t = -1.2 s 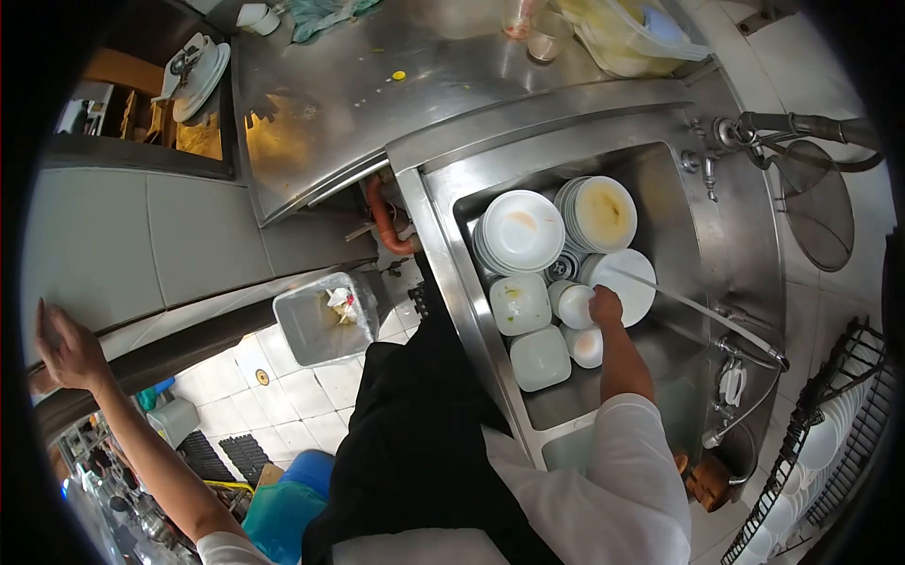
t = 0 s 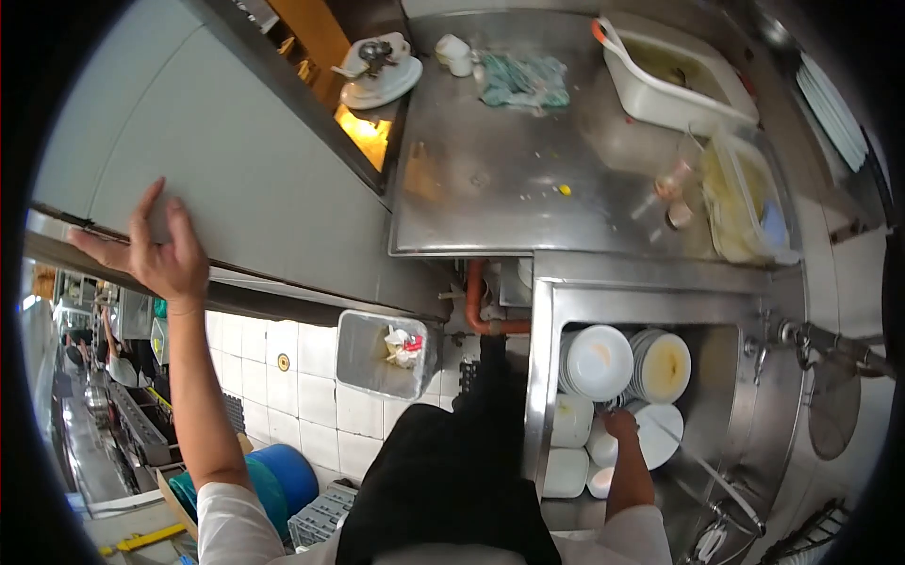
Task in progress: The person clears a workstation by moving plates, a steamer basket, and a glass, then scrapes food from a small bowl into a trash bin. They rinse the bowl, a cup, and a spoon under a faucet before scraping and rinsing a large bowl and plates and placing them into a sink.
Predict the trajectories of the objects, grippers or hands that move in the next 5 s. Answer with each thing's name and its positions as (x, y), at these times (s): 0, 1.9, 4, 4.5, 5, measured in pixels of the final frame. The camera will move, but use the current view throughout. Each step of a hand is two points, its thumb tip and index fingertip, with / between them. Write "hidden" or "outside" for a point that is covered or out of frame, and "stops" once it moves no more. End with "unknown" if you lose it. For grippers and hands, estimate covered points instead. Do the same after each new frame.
white sauce cup with orange sauce: (460, 64) (654, 228) (674, 234) stops
left hand: (172, 194)/(164, 176) (175, 280)/(169, 270) unknown
right hand: (602, 412)/(611, 410) (651, 233)/(655, 223) unknown

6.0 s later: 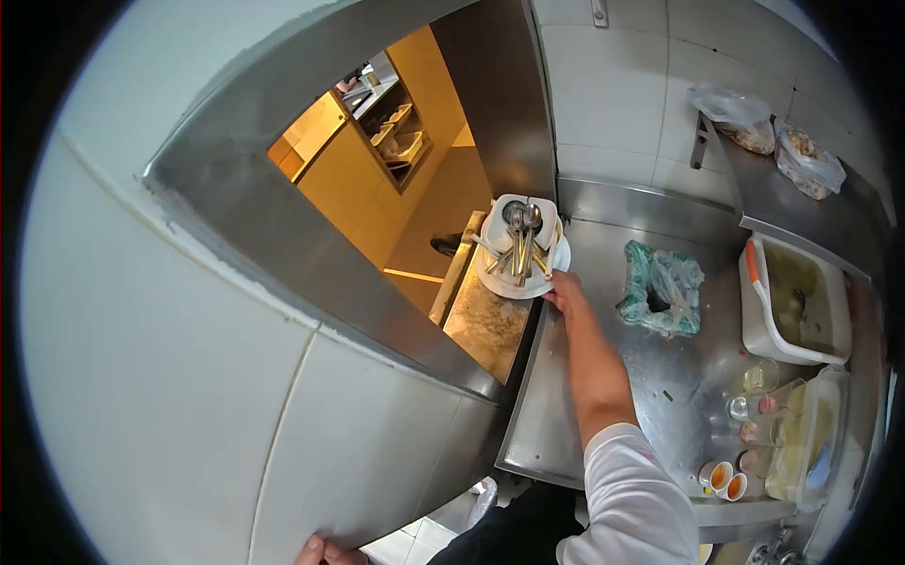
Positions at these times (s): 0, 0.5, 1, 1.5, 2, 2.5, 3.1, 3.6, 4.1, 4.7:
large white plate: (523, 266) (578, 339) (616, 385) stops
small white plate: hidden (579, 334) (619, 379) stops
large round white bowl: hidden (584, 321) (625, 372) stops
square white bowl with food scraps: (520, 226) (590, 297) (631, 351) (631, 351) (631, 351) (631, 351) (632, 356) (635, 353) (673, 339) outside
bunch of metal cutlery: (520, 239) (590, 312) (635, 373) (629, 362) (687, 378) hidden hidden hidden hidden hidden
white paper-wrapped stick: hidden (629, 336) (670, 407) stops
left hand: (322, 547)/(314, 540) (325, 545)/(311, 538) (326, 543)/(315, 534) (337, 532)/(330, 534) (336, 540)/(326, 542) (343, 523)/(337, 517) (330, 534)/(331, 539) (348, 533)/(348, 536) (339, 532)/(332, 532) (324, 531)/(314, 525)
right hand: (547, 270)/(544, 268) (613, 350)/(612, 342) (680, 387)/(677, 388) (624, 377)/(638, 372) (686, 367)/(680, 371) (735, 286)/(740, 290) (638, 322)/(643, 317) (653, 337)/(666, 322) (700, 326)/(704, 325) outside

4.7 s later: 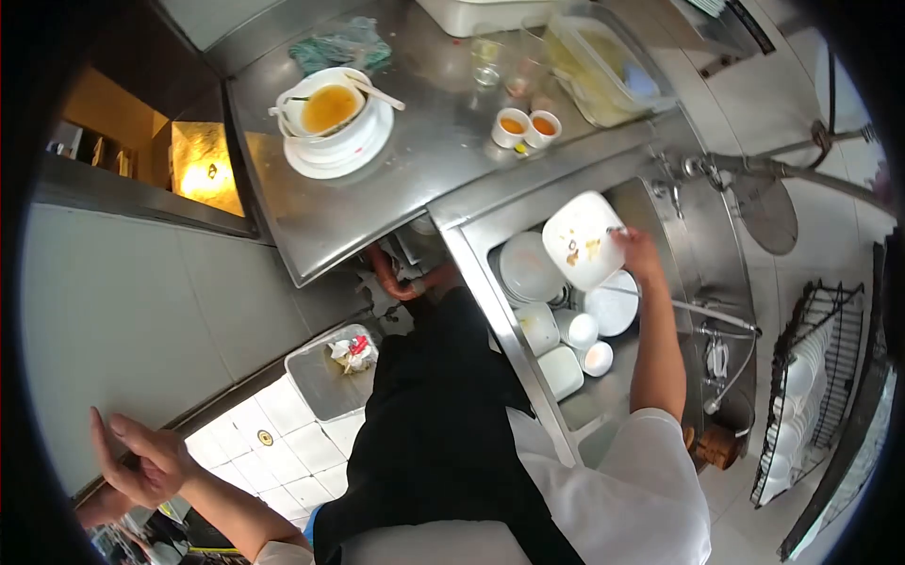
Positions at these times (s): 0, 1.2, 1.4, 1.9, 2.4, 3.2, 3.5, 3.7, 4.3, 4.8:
square white bowl with food scraps: (585, 240) (536, 330) (536, 330) (536, 330) (536, 330) (536, 330) (536, 330) (536, 330) hidden hidden
square white bowl with broth: (325, 105) (325, 105) (325, 105) (318, 109) (289, 96) (558, 204) (567, 269) (562, 303) (543, 328) (422, 348)
white paper-wrapped stick: (376, 93) (376, 93) (376, 93) (376, 93) (376, 93) (376, 93) (376, 93) (376, 93) (376, 93) (326, 110)
left hand: (106, 419)/(95, 418) (100, 423)/(83, 408) (113, 425)/(97, 411) (139, 432)/(137, 427) (126, 437)/(105, 421) (116, 425)/(101, 418) (110, 416)/(95, 408) (113, 406)/(96, 399) (111, 405)/(94, 396) (130, 420)/(110, 407)
right hand: (612, 229)/(611, 232) (471, 146)/(469, 130) (329, 84)/(320, 74) (280, 97)/(276, 94) (290, 64)/(278, 68) (601, 180)/(598, 171) (599, 250)/(597, 243) (586, 275)/(582, 267) (554, 309)/(557, 303) (345, 114)/(321, 100)

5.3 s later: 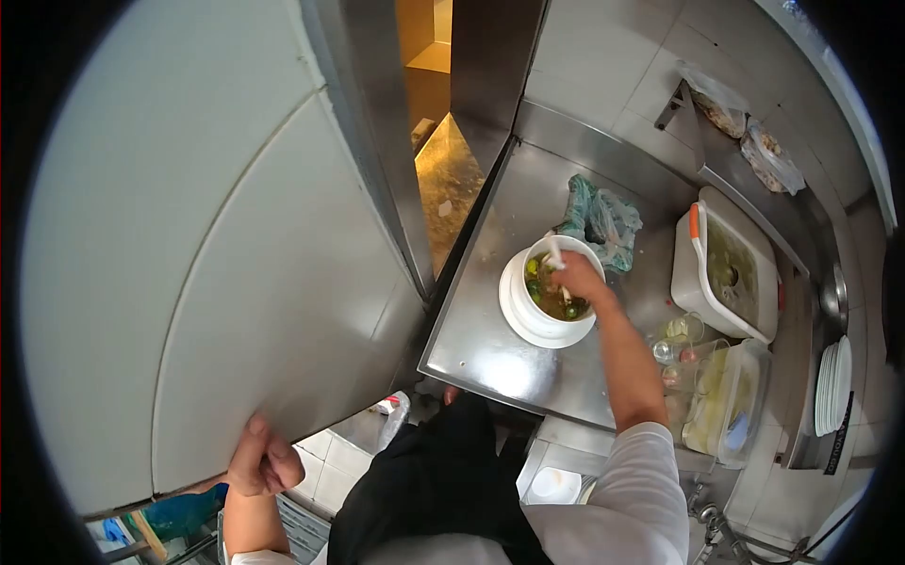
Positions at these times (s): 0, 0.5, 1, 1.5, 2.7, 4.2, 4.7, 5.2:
large round white bowl: (561, 281) (561, 281) (561, 281) (561, 281) (623, 220) (586, 506) (563, 515) (570, 498)
white paper-wrapped stick: (557, 260) (608, 251) (617, 197) (581, 210) (581, 210) hidden hidden hidden
crumpled white napkin: hidden hidden hidden hidden hidden hidden (496, 525) (372, 455)
left hand: (266, 438)/(256, 420) (263, 447)/(245, 424) (259, 452)/(237, 436) (259, 453)/(240, 436) (256, 454)/(244, 436) (359, 498)/(359, 507) (478, 518)/(490, 512) (343, 442)/(330, 411)
right hand: (555, 275)/(549, 259) (589, 257)/(588, 247) (613, 197)/(617, 188) (588, 286)/(586, 288) (649, 214)/(659, 204) (576, 528)/(576, 514) (558, 534)/(554, 515) (564, 522)/(567, 515)

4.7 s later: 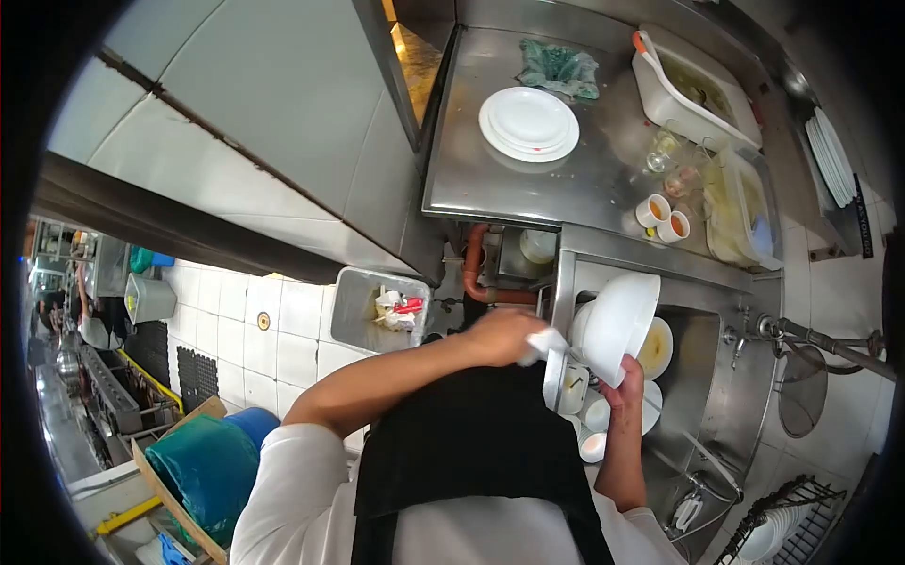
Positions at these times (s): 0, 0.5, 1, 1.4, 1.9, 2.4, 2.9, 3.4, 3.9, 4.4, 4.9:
large white plate: (529, 127) (529, 127) (529, 127) (529, 127) (529, 127) (529, 127) (529, 127) (529, 127) (527, 126) (568, 162) (660, 400)
small white plate: (530, 120) (530, 120) (530, 120) (530, 120) (520, 116) (662, 101) (841, 153) stops
crumpled white napkin: (546, 345) (395, 319) hidden hidden hidden hidden hidden hidden hidden hidden hidden
left hand: (524, 341)/(534, 330) (361, 311)/(342, 281) (174, 205)/(162, 195) (163, 182)/(155, 139) (214, 176)/(144, 192) (221, 105)/(136, 121) (215, 114)/(130, 140) (210, 174)/(149, 181) (203, 150)/(146, 154) (226, 96)/(141, 97) (231, 107)/(174, 107)
right hand: (619, 352)/(607, 334) (621, 369)/(621, 364) (611, 351)/(616, 367) (604, 221)/(612, 235) (545, 122)/(555, 127) (704, 125)/(698, 129) (854, 181)/(848, 180) (771, 111)/(768, 109) (556, 144)/(568, 145) (600, 194)/(600, 184) (655, 425)/(659, 418)

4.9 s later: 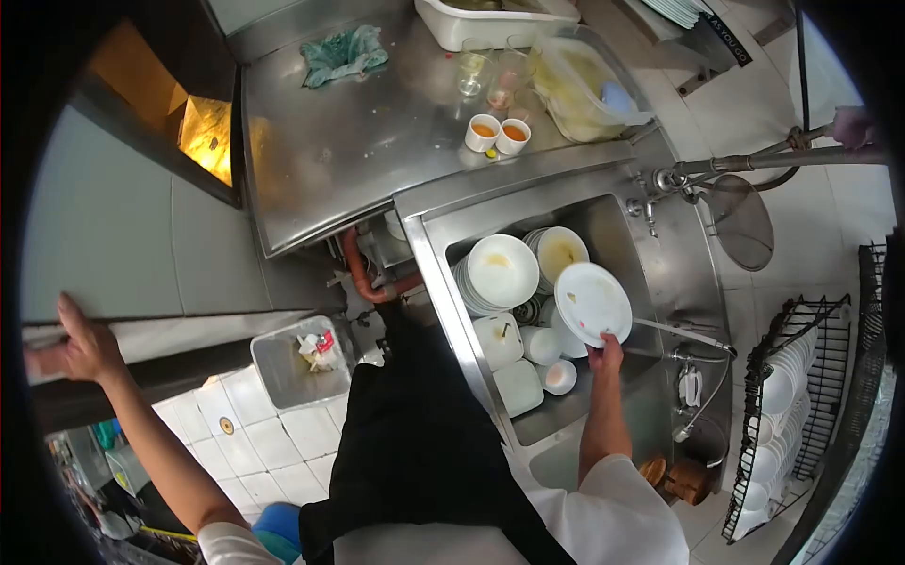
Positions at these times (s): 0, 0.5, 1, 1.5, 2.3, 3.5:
large white plate: (593, 304) (585, 325) stops
large round white bowl: (502, 271) (502, 271) (502, 271) (497, 274) (495, 275) (493, 290)
right hand: (603, 329)/(605, 320) (587, 344)/(587, 341) (583, 334)/(582, 332) (513, 291)/(514, 273) (516, 281)/(514, 282) (620, 377)/(619, 367)

